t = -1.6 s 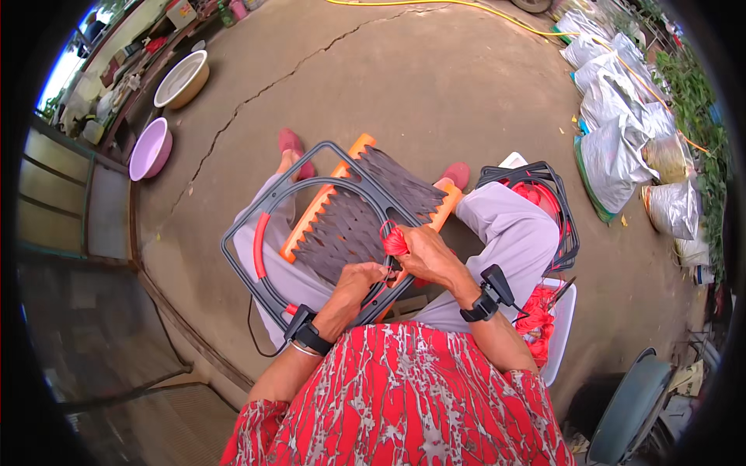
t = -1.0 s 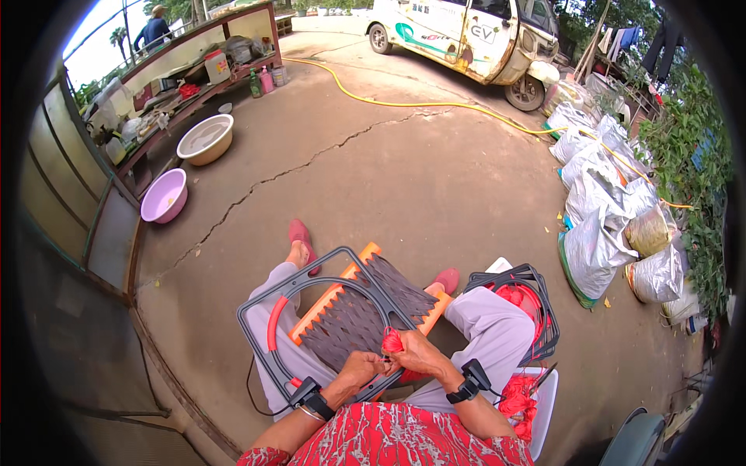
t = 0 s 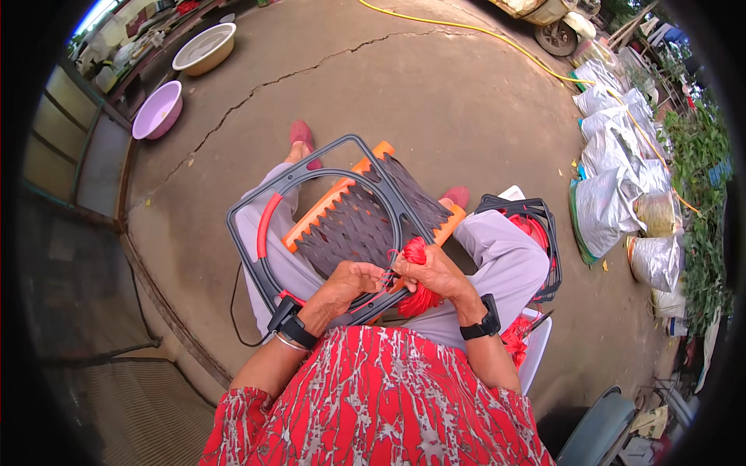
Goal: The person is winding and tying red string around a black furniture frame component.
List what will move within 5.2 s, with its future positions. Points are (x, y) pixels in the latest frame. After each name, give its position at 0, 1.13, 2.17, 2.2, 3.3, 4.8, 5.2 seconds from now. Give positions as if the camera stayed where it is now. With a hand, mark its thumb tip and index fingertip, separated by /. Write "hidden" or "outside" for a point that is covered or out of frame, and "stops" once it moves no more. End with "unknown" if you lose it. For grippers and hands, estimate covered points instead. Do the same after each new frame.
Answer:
black plastic frame with ring: (330, 233) (325, 237) (330, 237) (330, 237) (347, 239) (342, 230) (322, 229)
bundle of red string: (416, 275) (424, 263) (428, 281) (428, 281) (514, 258) (429, 279) (438, 255)
left hand: (380, 285)/(386, 278) (386, 280)/(391, 270) (389, 266)/(394, 270) (390, 266)/(395, 270) (408, 277)/(410, 282) (408, 268)/(413, 278) (384, 235)/(391, 247)
right hand: (395, 263)/(406, 282) (413, 265)/(424, 263) (422, 278)/(418, 269) (422, 279)/(418, 270) (529, 223)/(525, 223) (403, 279)/(408, 284) (415, 244)/(421, 257)

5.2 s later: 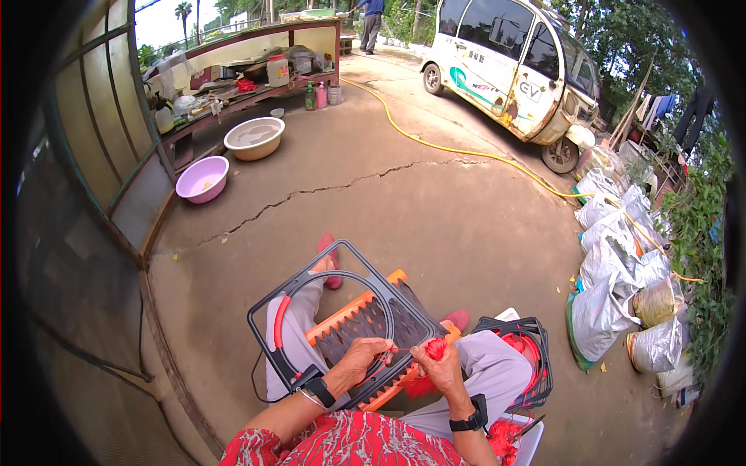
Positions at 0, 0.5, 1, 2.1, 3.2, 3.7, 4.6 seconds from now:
black plastic frame with ring: (340, 329) (318, 328) (309, 331) (313, 333) stops
bundle of red string: (431, 359) (412, 337) (391, 353) (376, 339) (393, 348) (396, 345) (402, 345)
left hand: (390, 341)/(394, 351) (371, 321)/(376, 328) (366, 327)/(369, 332) (362, 328)/(368, 335) (370, 336)/(376, 341) (365, 326)/(375, 336) (372, 334)/(376, 343)
right hand: (414, 349)/(418, 360) (400, 318)/(401, 328) (378, 337)/(381, 349) (370, 339)/(379, 337) (386, 339)/(394, 338) (392, 333)/(395, 332) (390, 333)/(396, 326)

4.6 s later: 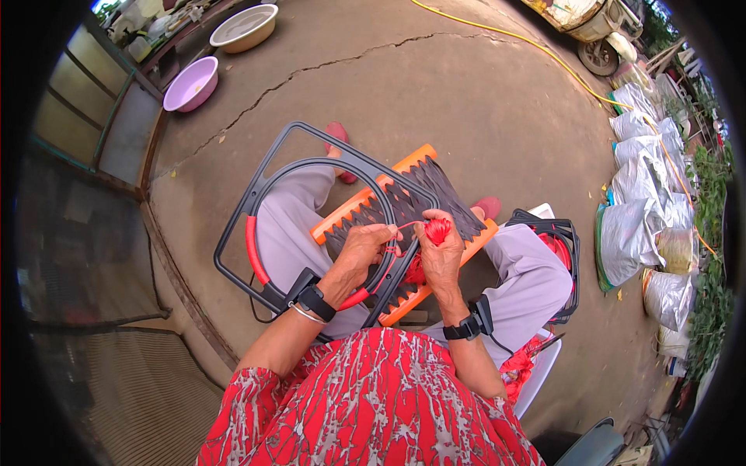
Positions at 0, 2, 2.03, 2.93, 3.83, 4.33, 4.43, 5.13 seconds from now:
black plastic frame with ring: (324, 231) (328, 232) (328, 231) (336, 228) (337, 232) (335, 231) (335, 231) (344, 231)
bundle of red string: (431, 242) (426, 260) (427, 259) (430, 243) (402, 245) (401, 226) (445, 249) (443, 253)
left hand: (394, 228)/(399, 238) (388, 238)/(396, 253) (391, 239)/(398, 254) (416, 262)/(411, 273) (414, 267)/(404, 273) (409, 269)/(402, 272) (403, 264)/(400, 269) (412, 272)/(413, 276)
right hand: (416, 227)/(424, 218) (411, 254)/(416, 257) (412, 254)/(417, 258) (420, 234)/(433, 226) (412, 233)/(411, 212) (414, 205)/(411, 206) (459, 213)/(448, 213) (437, 250)/(447, 241)

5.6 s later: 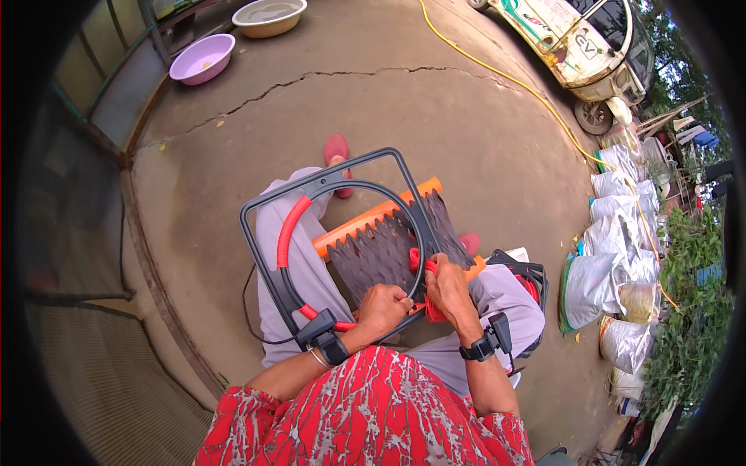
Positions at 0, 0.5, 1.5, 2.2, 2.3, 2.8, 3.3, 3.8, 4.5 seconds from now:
bundle of red string: (427, 280) (403, 278) (482, 321) (410, 280) (404, 274) (408, 248) (466, 319) (444, 308) (403, 278)
left hand: (410, 301)/(406, 303) (397, 291)/(391, 292) (401, 287)/(396, 293) (404, 303)/(398, 302) (403, 301)/(398, 300) (396, 295)/(391, 294) (397, 286)/(397, 283) (401, 292)/(398, 295) (395, 290)/(387, 291)
right hand: (430, 271)/(434, 261) (409, 271)/(406, 255) (488, 295)/(485, 289) (418, 279)/(421, 248) (412, 276)/(417, 246) (406, 253)/(408, 243) (481, 304)/(473, 300) (441, 297)/(448, 287) (407, 268)/(409, 242)

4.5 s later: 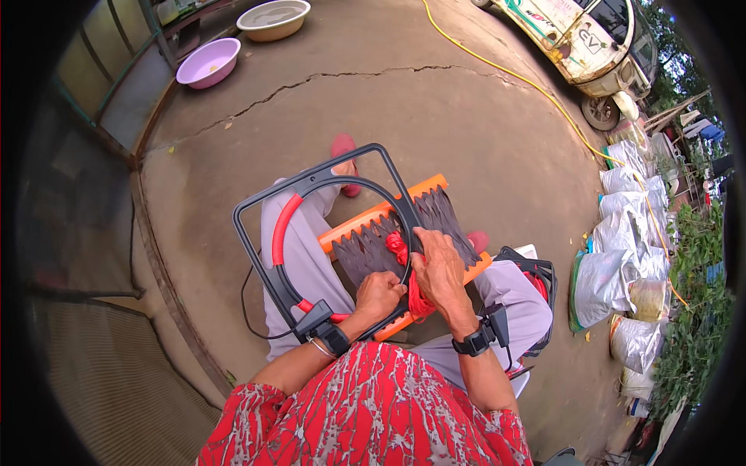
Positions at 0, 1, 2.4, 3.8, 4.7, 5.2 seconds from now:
bundle of red string: (409, 274) (444, 269) (404, 260) (481, 313) (423, 275) (405, 262)
right hand: (413, 265)/(415, 238) (445, 263)/(449, 254) (401, 266)/(406, 245) (481, 298)/(488, 292) (432, 276)/(432, 255) (406, 269)/(409, 253)

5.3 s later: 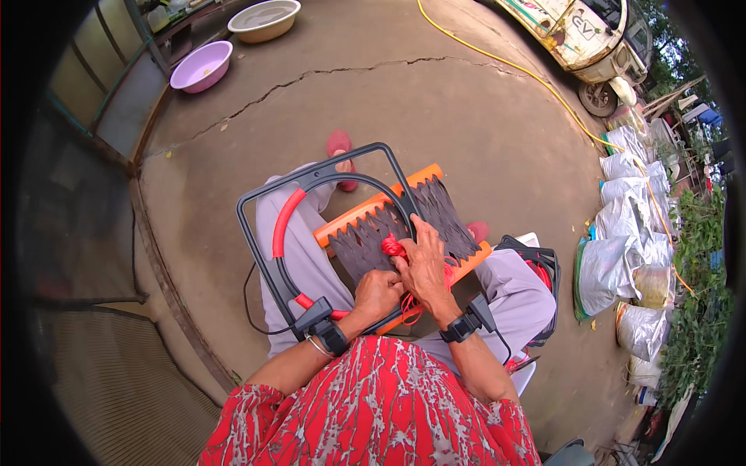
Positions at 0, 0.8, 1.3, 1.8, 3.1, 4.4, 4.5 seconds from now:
black plastic frame with ring: (339, 241) (349, 242) (351, 242) (357, 238) (337, 240) (345, 246) (346, 244)
bundle of red string: (400, 254) (513, 347) (510, 352) (499, 363) (409, 268) (413, 235) (452, 246)
left hand: (402, 286)/(397, 284) (406, 286)/(405, 297) (408, 294)/(406, 300) (413, 293)/(418, 293) (403, 284)/(397, 288) (405, 293)/(401, 301) (401, 291)/(399, 298)
right hand: (399, 259)/(406, 242) (529, 311)/(520, 307) (526, 316)/(517, 315) (509, 331)/(503, 331) (415, 258)/(417, 233) (429, 232)/(424, 219) (481, 234)/(469, 221)

